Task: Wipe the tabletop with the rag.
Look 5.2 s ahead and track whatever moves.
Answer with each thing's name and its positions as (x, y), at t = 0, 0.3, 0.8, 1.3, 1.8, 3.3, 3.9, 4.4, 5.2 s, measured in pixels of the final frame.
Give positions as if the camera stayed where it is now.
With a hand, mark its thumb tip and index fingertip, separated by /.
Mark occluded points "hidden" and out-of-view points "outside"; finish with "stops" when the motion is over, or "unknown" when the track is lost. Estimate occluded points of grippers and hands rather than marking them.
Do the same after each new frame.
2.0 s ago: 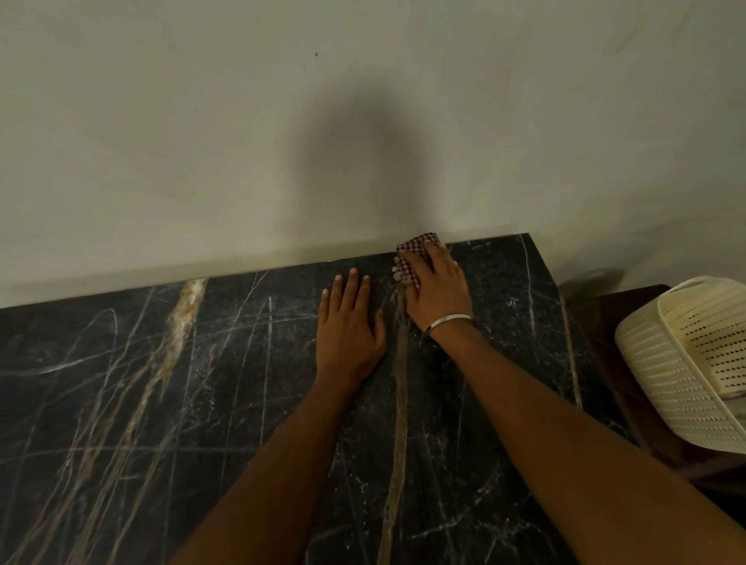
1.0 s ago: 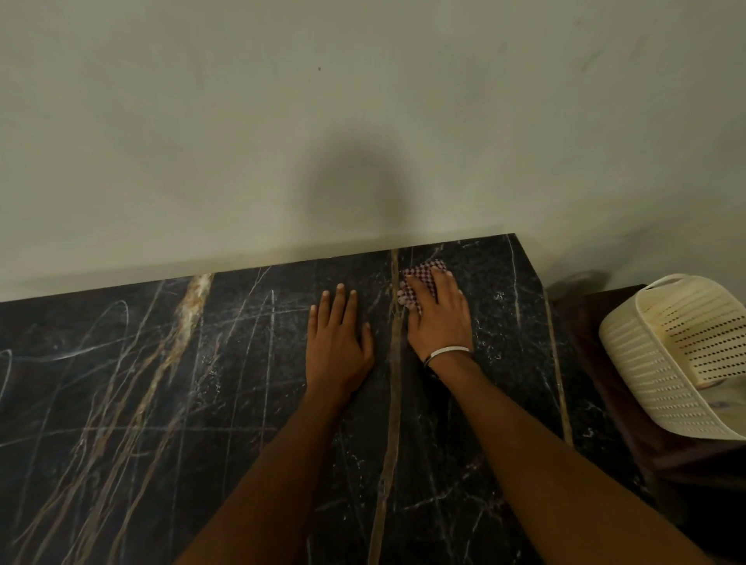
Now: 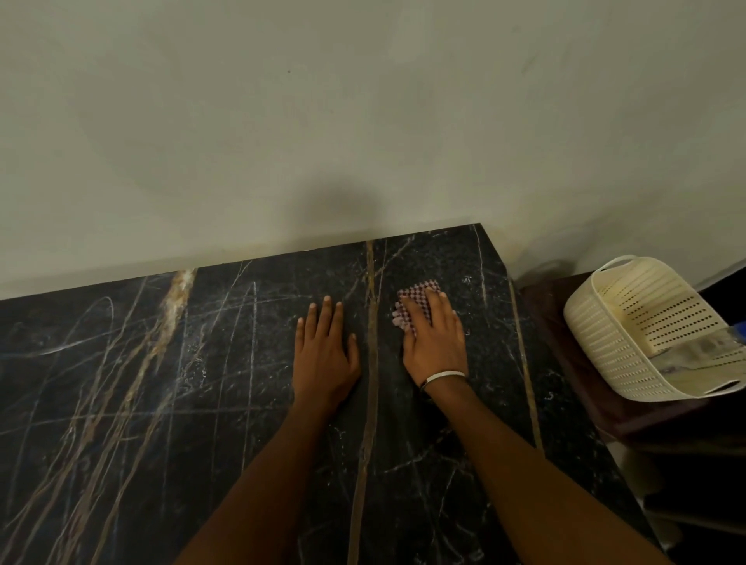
red and white checkered rag: (416, 303) (408, 315) (415, 341) (438, 362) (447, 387) (483, 463) (480, 510) (479, 555) outside
left hand: (353, 333)/(336, 299) (356, 341)/(338, 306) (357, 371)/(337, 335) (357, 401)/(335, 361) (360, 434)/(337, 391) (371, 518)/(349, 463) (366, 553)/(343, 495) outside/(340, 530) outside
right hand: (409, 329)/(409, 295) (395, 343)/(398, 307) (403, 370)/(408, 330) (419, 394)/(424, 353) (432, 417)/(439, 374) (467, 501)/(475, 452) (452, 557)/(462, 501) outside/(468, 537) outside

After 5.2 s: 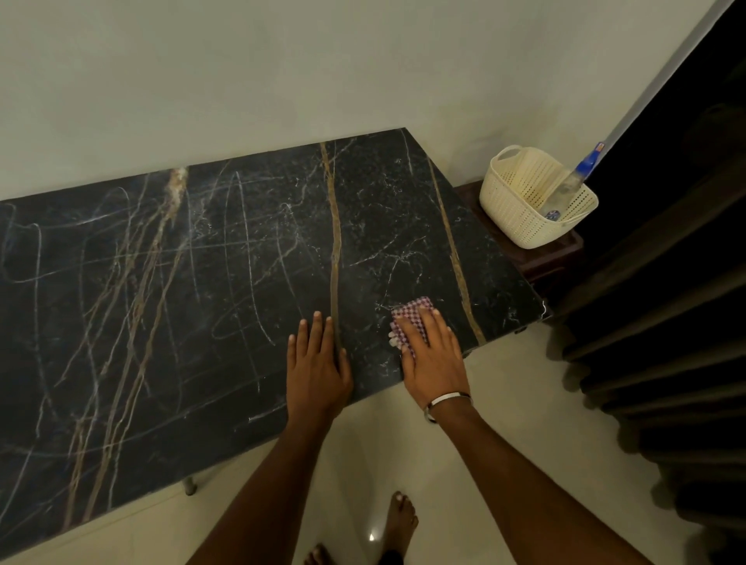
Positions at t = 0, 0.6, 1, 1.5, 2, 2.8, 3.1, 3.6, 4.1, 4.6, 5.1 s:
red and white checkered rag: (411, 322) (400, 324) (388, 324) (376, 307) (365, 287) (357, 263) (364, 254) (369, 243) (352, 233) (350, 216) (351, 206)
left hand: (342, 347)/(324, 316) (324, 363)/(303, 332) (325, 358)/(305, 327) (319, 334)/(300, 303) (314, 309)/(297, 281) (302, 279)/(287, 253) (296, 274)/(282, 247) (297, 260)/(282, 235) (297, 252)/(283, 227) (295, 240)/(280, 217) (295, 232)/(279, 210)
right hand: (407, 351)/(406, 316) (393, 353)/(394, 316) (382, 352)/(380, 315) (373, 331)/(373, 293) (361, 312)/(362, 275) (348, 288)/(353, 253) (357, 279)/(361, 246) (362, 265)/(366, 235) (350, 255)/(352, 224) (346, 238)/(346, 209) (347, 226)/(347, 200)

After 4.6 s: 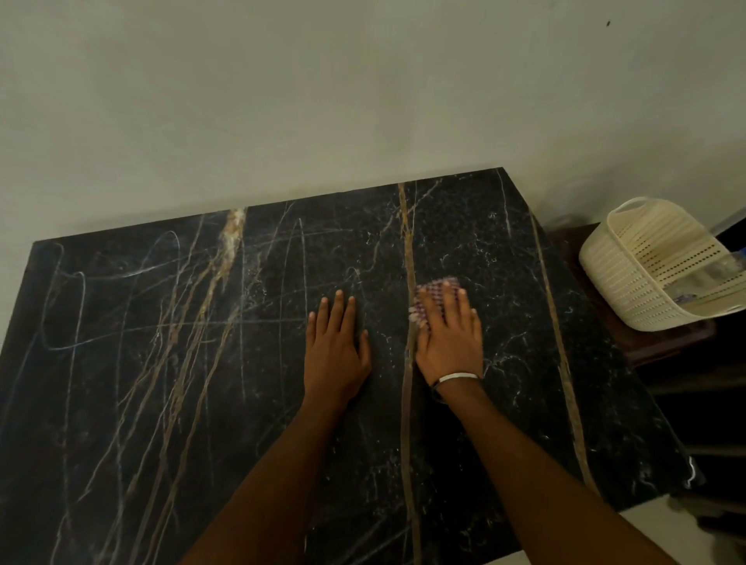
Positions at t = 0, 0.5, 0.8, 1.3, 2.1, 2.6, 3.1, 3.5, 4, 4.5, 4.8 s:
red and white checkered rag: (434, 299) (435, 284) (410, 276) (403, 257) (415, 225) (388, 204) (388, 190) (373, 184) (348, 191) (345, 208) (366, 212)
left hand: (364, 328)/(348, 293) (364, 315)/(347, 283) (364, 300)/(348, 268) (356, 279)/(342, 249) (349, 253)/(335, 225) (347, 240)/(334, 213) (341, 226)/(328, 199) (339, 223)/(326, 195) (324, 225)/(310, 197) (317, 238)/(301, 209) (314, 250)/(297, 220)
right hand: (425, 327)/(429, 289) (428, 309)/(431, 274) (401, 304)/(404, 266) (395, 283)/(397, 248) (400, 246)/(407, 215) (382, 225)/(384, 195) (384, 211)/(385, 181) (364, 205)/(367, 176) (341, 215)/(341, 184) (340, 232)/(339, 199) (355, 236)/(359, 203)

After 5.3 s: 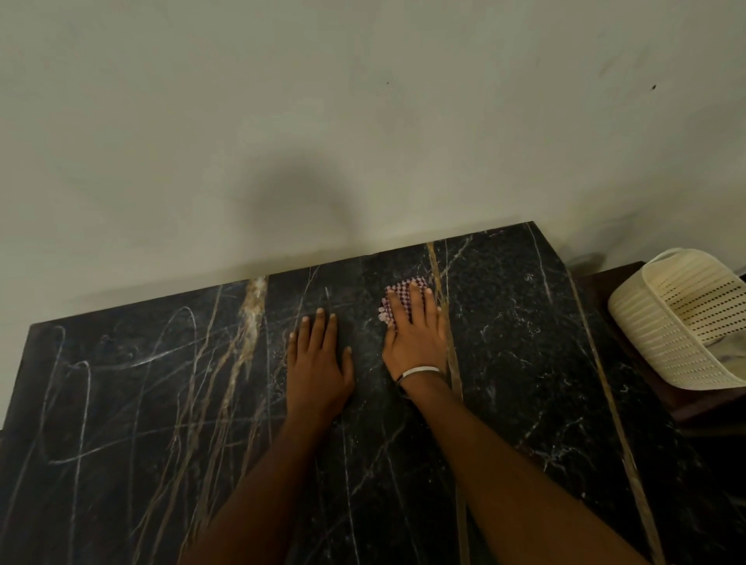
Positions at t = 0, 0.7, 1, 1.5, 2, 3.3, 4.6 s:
red and white checkered rag: (403, 299) (412, 345) (405, 370) (417, 404) (433, 437) (463, 557) outside
left hand: (347, 344)/(328, 310) (362, 390)/(340, 351) (366, 417)/(343, 376) (376, 452)/(350, 407) (390, 491)/(362, 443) outside/(372, 537) outside
right hand: (388, 328)/(392, 290) (406, 374)/(405, 332) (397, 401)/(397, 357) (409, 440)/(406, 393) (433, 474)/(430, 425) outside/(451, 540) outside

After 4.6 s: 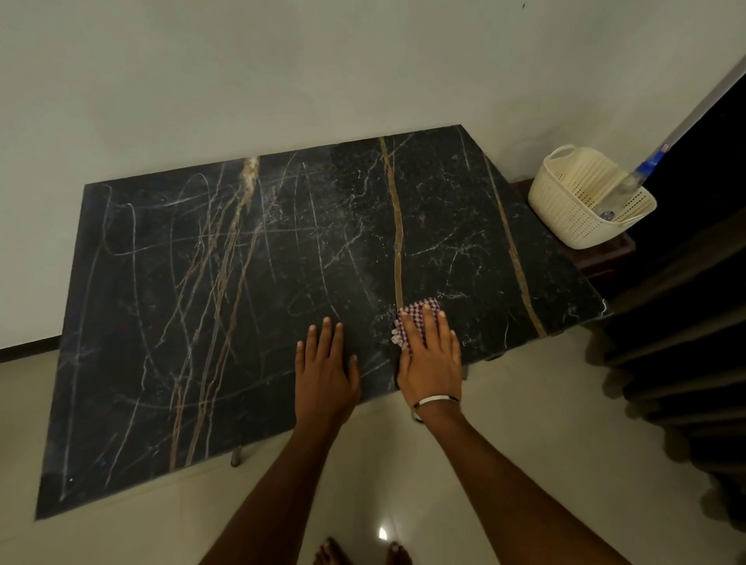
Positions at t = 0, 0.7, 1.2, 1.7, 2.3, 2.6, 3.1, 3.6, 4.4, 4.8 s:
red and white checkered rag: (415, 323) (374, 340) (364, 329) (354, 310) (346, 296) (367, 279) (356, 269) (360, 256) (350, 237) (342, 227)
left hand: (353, 353)/(334, 321) (339, 364)/(318, 331) (321, 346)/(303, 314) (310, 331)/(293, 299) (307, 318)/(292, 287) (304, 305)/(288, 275) (302, 292)/(285, 264) (300, 282)/(284, 254) (301, 261)/(285, 236) (303, 249)/(285, 226)
right hand: (403, 349)/(410, 312) (359, 371)/(366, 331) (350, 355)/(357, 316) (345, 335)/(354, 297) (336, 322)/(339, 286) (349, 302)/(357, 267) (343, 291)/(350, 258) (346, 278)/(352, 245) (348, 258)/(349, 226) (338, 247)/(338, 217)

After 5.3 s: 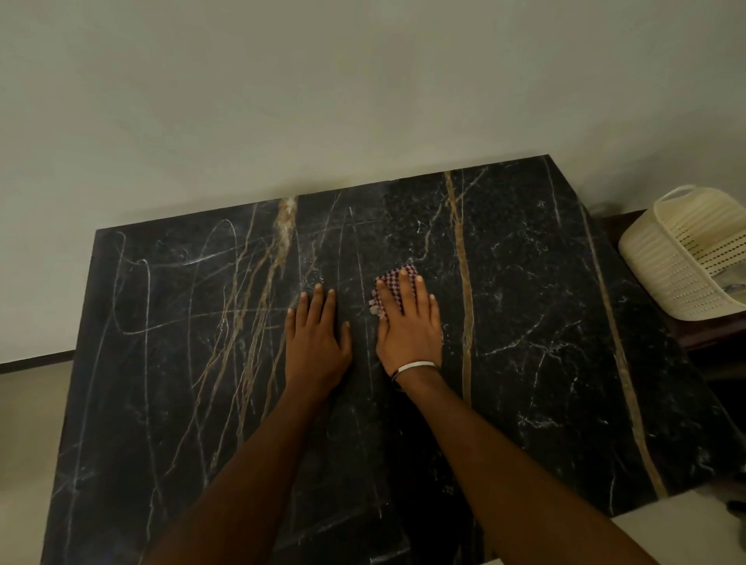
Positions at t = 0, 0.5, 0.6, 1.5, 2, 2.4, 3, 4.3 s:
red and white checkered rag: (394, 289) (388, 266) (406, 253) (391, 220) (388, 197) (379, 184) (365, 179) (359, 222)
left hand: (346, 321)/(327, 287) (341, 295)/(324, 263) (340, 291)/(323, 259) (326, 253)/(312, 224) (318, 239)/(305, 211) (317, 228)/(304, 200) (312, 220)/(300, 194) (302, 263)/(288, 234)
right hand: (386, 316)/(387, 279) (386, 289)/(388, 252) (398, 278)/(402, 243) (383, 241)/(387, 209) (382, 218)/(386, 187) (374, 206)/(376, 176) (353, 201)/(360, 169) (351, 246)/(354, 212)

